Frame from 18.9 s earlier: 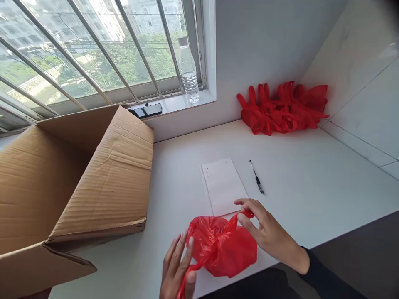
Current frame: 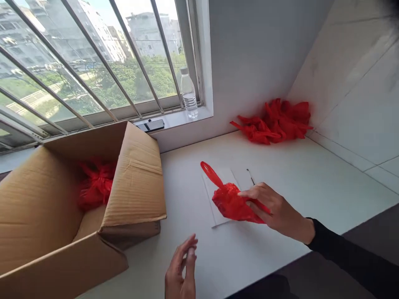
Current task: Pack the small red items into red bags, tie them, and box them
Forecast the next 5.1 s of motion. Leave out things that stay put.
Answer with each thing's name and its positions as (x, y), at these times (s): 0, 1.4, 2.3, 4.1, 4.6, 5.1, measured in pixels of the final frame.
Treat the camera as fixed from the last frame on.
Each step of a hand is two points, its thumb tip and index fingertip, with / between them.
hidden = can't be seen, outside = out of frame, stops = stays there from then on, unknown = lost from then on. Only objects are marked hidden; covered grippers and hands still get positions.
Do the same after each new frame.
red plastic bag: (234, 202) (241, 251) (245, 245) (234, 270) (237, 282) (235, 270)
left hand: (193, 249)/(195, 238) (229, 261)/(223, 236) (204, 258)/(207, 248) (217, 266)/(222, 278) (222, 276)/(217, 260) (221, 268)/(212, 248)
right hand: (250, 201)/(238, 195) (257, 245)/(250, 230) (284, 232)/(284, 231) unknown

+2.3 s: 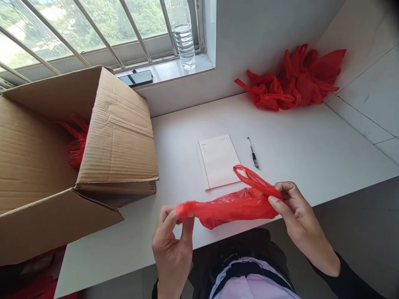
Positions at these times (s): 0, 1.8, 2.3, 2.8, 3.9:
red plastic bag: (231, 207) (216, 228) (219, 235) (218, 228) (220, 229)
left hand: (189, 216)/(192, 208) (199, 225)/(204, 234) (203, 233)/(201, 219) (204, 226)/(197, 208) (201, 223)/(194, 206)

